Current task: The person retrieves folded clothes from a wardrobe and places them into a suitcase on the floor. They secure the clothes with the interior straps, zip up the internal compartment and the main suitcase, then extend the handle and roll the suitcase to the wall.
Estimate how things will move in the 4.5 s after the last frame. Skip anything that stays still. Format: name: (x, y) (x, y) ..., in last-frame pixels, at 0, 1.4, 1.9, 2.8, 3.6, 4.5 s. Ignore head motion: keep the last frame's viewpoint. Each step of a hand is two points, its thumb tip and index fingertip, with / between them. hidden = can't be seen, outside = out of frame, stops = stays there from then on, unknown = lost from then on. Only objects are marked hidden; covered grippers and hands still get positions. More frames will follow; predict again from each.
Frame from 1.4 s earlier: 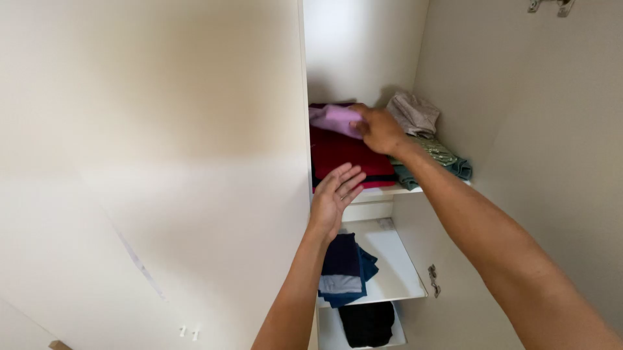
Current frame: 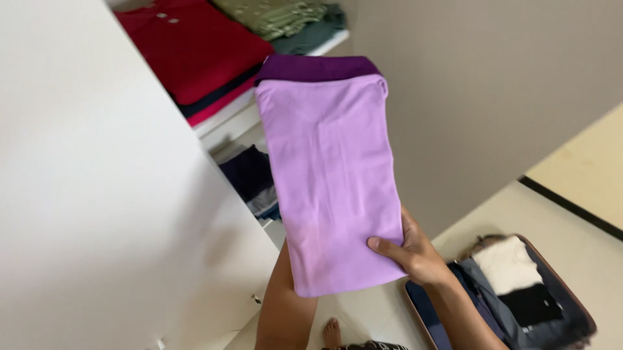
folded lilac and purple garments: (333, 178) (558, 348) (491, 305) (503, 289) (551, 292) (551, 292)
left hand: (312, 140)/(339, 126) (593, 310)/(588, 308) (519, 286)/(521, 283) (486, 294)/(505, 288) (492, 277)/(492, 280) (413, 347)/(416, 333)
right hand: (369, 240)/(378, 198) outside (500, 322)/(505, 322) (502, 305)/(520, 307) (540, 326)/(524, 312) (499, 345)/(465, 336)

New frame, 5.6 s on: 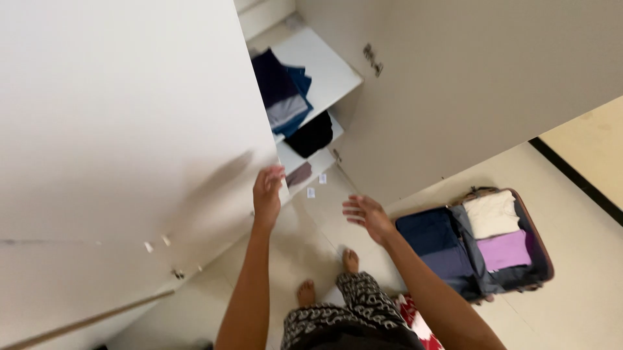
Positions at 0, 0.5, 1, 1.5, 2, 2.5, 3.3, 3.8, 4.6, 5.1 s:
folded black garment: (311, 134) (311, 134) (311, 134) (264, 98) (273, 90) (282, 88) (292, 117) (350, 175) (463, 252) (499, 271)
left hand: (277, 172)/(279, 170) (230, 125)/(230, 120) unknown
right hand: (360, 197)/(350, 198) (314, 145)/(312, 141) (288, 90)/(289, 82) (289, 85)/(293, 74) (263, 96)/(260, 91) (288, 118)/(289, 87) (314, 142)/(309, 117) (361, 167)/(397, 145) (462, 263)/(487, 262) (504, 286)/(520, 288)

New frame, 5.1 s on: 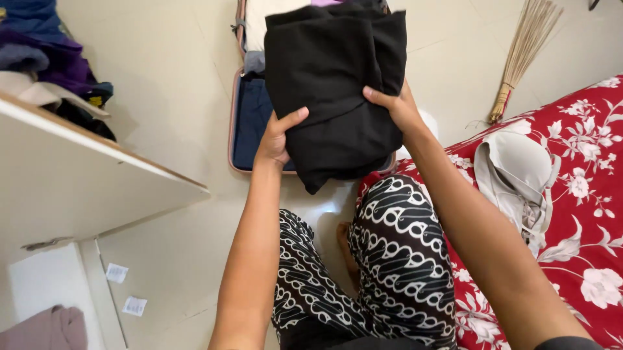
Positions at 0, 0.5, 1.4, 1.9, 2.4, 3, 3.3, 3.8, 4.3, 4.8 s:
folded black garment: (336, 92) (365, 118) (365, 127) (364, 122) (360, 126) (361, 119) (366, 116) stops
left hand: (302, 113)/(304, 91) (353, 134)/(346, 121) (356, 155)/(353, 127) (351, 150)/(358, 131) (356, 151)/(350, 127) (352, 151)/(343, 125) (347, 151)/(334, 123) (344, 160)/(347, 136) (297, 172)/(288, 154) (3, 348)/outside
right hand: (365, 94)/(377, 64) (375, 129)/(397, 116) (370, 147)/(374, 126) (366, 144)/(365, 124) (364, 135)/(362, 117) (352, 130)/(357, 113) (350, 143)/(349, 124) (349, 142)/(353, 121) (324, 118)/(321, 112) (84, 179)/(79, 172)

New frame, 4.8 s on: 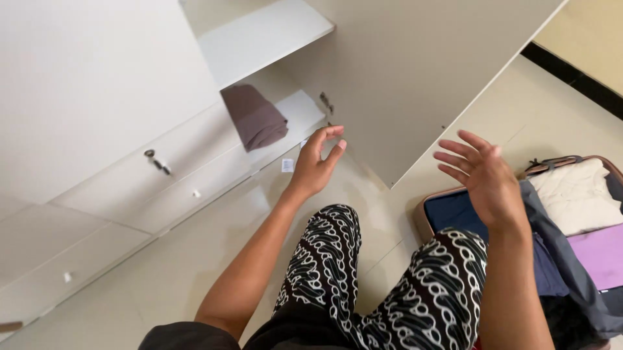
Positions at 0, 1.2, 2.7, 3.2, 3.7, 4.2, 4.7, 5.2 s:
left hand: (343, 144)/(340, 130) (193, 210)/(201, 211) unknown
right hand: (500, 146)/(461, 133) (247, 185)/(253, 184) unknown

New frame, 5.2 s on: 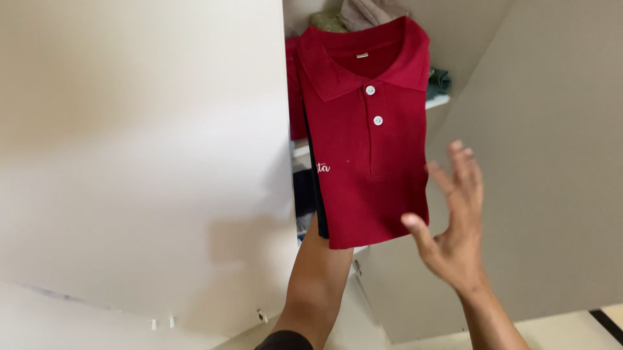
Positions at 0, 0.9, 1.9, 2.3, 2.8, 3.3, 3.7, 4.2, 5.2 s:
dark red polo stacked with a navy shirt: (368, 136) outside outside outside outside outside outside outside outside
left hand: (331, 134)/(359, 123) outside outside outside (524, 342)/outside outside/(494, 347) outside/(496, 341) outside (529, 343)/outside
right hand: (396, 213)/(429, 165) outside outside outside outside outside outside outside outside

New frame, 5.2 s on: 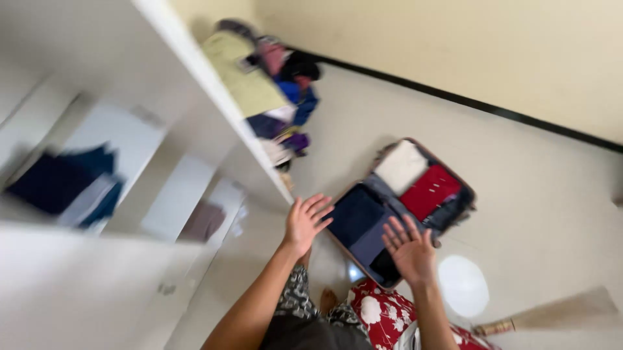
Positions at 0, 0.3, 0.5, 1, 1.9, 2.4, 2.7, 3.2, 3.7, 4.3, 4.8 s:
bright pink polo shirt: hidden hidden hidden (3, 155) outside (15, 210) (78, 204) (122, 192) (227, 263) (388, 209) (384, 203)
left hand: (300, 196)/(324, 194) (235, 245)/(266, 224) (191, 295)/(213, 267) (147, 322)/(155, 305) outside/(11, 198) (21, 210)/(41, 182) (35, 205)/(58, 178) (93, 202)/(124, 182) (239, 208)/(272, 208) (382, 182)/(401, 195) (378, 188)/(388, 198)
right hand: (431, 229)/(405, 216) (368, 219)/(341, 213) (304, 230)/(283, 231) (223, 246)/(213, 262) (8, 181)/(3, 169) (42, 242)/(19, 235) (87, 258)/(69, 236) (161, 220)/(165, 205) (261, 279)/(274, 250) (402, 246)/(413, 235) (388, 220)/(394, 219)

